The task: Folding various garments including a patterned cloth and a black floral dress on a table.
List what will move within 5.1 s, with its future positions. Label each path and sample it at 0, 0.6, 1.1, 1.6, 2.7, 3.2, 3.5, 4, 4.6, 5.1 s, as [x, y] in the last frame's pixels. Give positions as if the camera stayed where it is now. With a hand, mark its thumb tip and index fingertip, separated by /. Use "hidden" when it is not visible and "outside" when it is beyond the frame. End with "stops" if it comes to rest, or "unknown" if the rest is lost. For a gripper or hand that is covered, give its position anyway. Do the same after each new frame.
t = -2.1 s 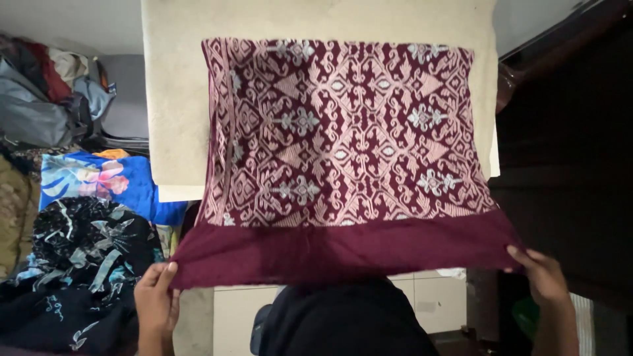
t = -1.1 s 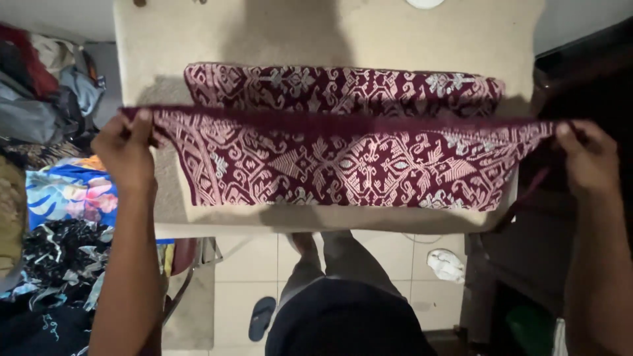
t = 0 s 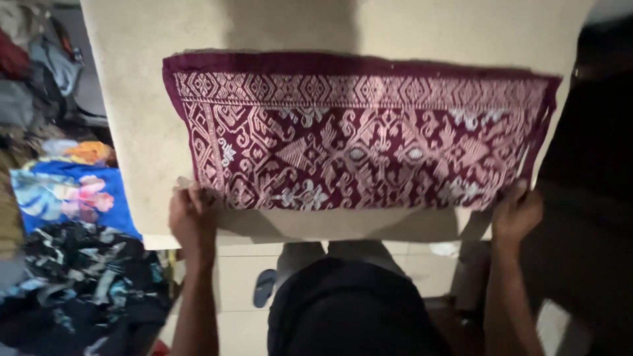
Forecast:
maroon patterned cloth: [358, 133] [372, 136] [349, 143] [349, 124] [360, 131] [359, 137] [354, 150] [358, 133] stops
left hand: [193, 187]/[194, 194] [197, 186]/[197, 188] [173, 97]/[172, 69] [165, 65]/[163, 67] [214, 202]/[206, 184] [213, 206]/[204, 200] [205, 198]/[171, 180] [258, 153]/[244, 129] [321, 148]/[328, 122] [220, 101]/[203, 74]
right hand: [520, 181]/[515, 188] [529, 181]/[536, 176] [527, 98]/[527, 78] [531, 78]/[535, 77] [511, 182]/[522, 177] [504, 186]/[510, 185] [500, 184]/[510, 177] [408, 148]/[416, 129] [339, 151]/[340, 122] [480, 109]/[499, 83]

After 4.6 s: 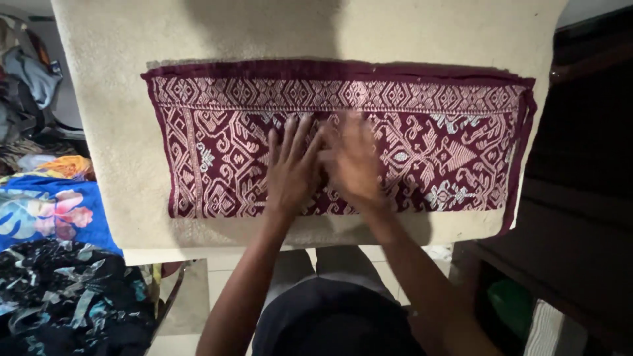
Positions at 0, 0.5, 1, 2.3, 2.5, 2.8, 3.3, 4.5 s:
maroon patterned cloth: [341, 138] [341, 138] [341, 138] [329, 159] [325, 150] [339, 141] [437, 160] [390, 163]
left hand: [308, 153]/[315, 126] [201, 100]/[182, 71] [255, 178]/[240, 150] [211, 199]/[207, 193] [239, 192]/[231, 182] [263, 202]/[249, 186] [409, 233]/[424, 224] [392, 226]/[391, 208]
right hand: [326, 157]/[327, 127] [472, 118]/[491, 92] [366, 160]/[366, 150] [171, 147]/[194, 99] [176, 116]/[189, 66] [257, 87]/[253, 74] [518, 135]/[524, 120] [485, 245]/[482, 238]

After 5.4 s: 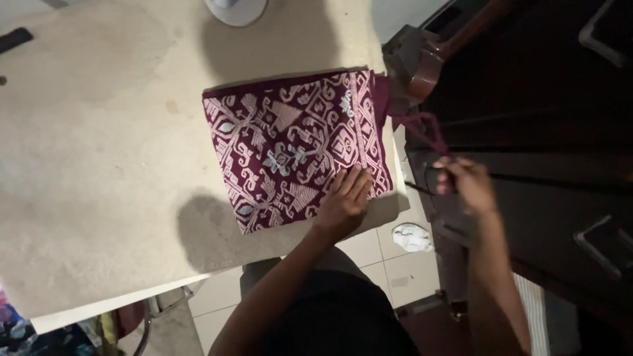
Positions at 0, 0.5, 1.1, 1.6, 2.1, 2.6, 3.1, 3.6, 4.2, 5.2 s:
maroon patterned cloth: [299, 146] [282, 153] [233, 162] [276, 155] [277, 161] [304, 151] [275, 176] [267, 178] [349, 152] [341, 145]
left hand: [366, 195]/[369, 180] [411, 188]/[403, 158] [229, 131]/[245, 129] [266, 162]/[254, 148] [223, 124]/[197, 98] [220, 102]/[214, 103] [167, 142]/[165, 122] [165, 155]/[180, 147] [340, 85]/[335, 83] [289, 102]/[275, 99]
right hand: [445, 161]/[439, 167] [422, 68]/[410, 61] [318, 129]/[312, 133] [307, 184]/[312, 172] [339, 222]/[330, 225] [272, 214]/[268, 217] [249, 259]/[255, 250] [239, 265]/[240, 245] [375, 204]/[372, 202] [347, 205]/[342, 209]

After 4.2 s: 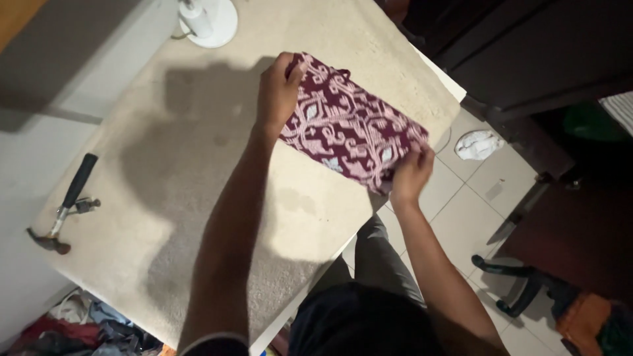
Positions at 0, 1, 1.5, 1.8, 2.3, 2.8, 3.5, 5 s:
maroon patterned cloth: [351, 124] [341, 120] [383, 92] [456, 91] [519, 33] [514, 25] [552, 66] hidden
left hand: [304, 66]/[300, 67] [276, 113]/[264, 118] [310, 101]/[306, 93] [400, 97]/[397, 91] [469, 40]/[464, 32] [460, 49]/[467, 35] [351, 152]/[355, 133] outside
right hand: [415, 144]/[411, 143] [388, 164]/[388, 168] [405, 142]/[416, 148] [484, 136]/[486, 138] [544, 71]/[549, 67] [544, 51]/[554, 60] [417, 149]/[417, 145] [264, 354]/[264, 348]

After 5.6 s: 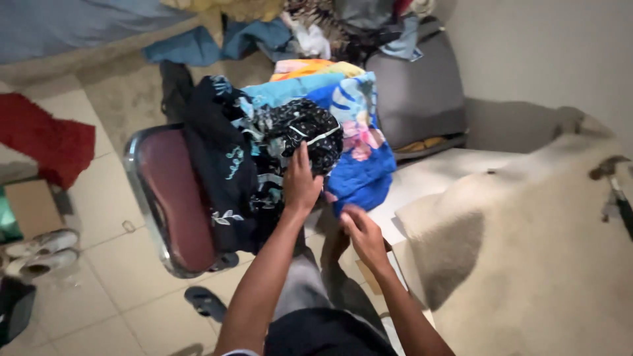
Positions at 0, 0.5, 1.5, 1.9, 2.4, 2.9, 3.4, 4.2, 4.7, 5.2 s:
black floral dress: [257, 158] [261, 172] [594, 290] [565, 291] [556, 295] [540, 314] outside outside outside outside
left hand: [318, 174]/[300, 141] [248, 204]/[210, 190] outside/[592, 351] [539, 270]/[556, 235] [531, 265]/[553, 252] [474, 222]/[483, 209] outside/[559, 354] outside outside unknown
right hand: [345, 217]/[343, 209] [283, 182]/[301, 162] outside/[578, 346] outside outside outside outside outside unknown

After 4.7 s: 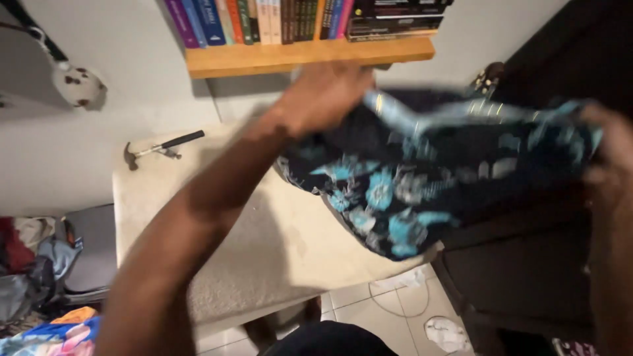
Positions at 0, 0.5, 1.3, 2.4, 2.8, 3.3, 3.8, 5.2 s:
black floral dress: [435, 168] [485, 161] [298, 193] [276, 208] [281, 200] [290, 208] [281, 209] [324, 251]
left hand: [356, 96]/[367, 77] [274, 64]/[267, 47] [213, 289]/[200, 286] [142, 308]/[135, 318] [166, 285]/[172, 279] [160, 313]/[161, 309] [153, 246]/[148, 240] [236, 292]/[244, 288]

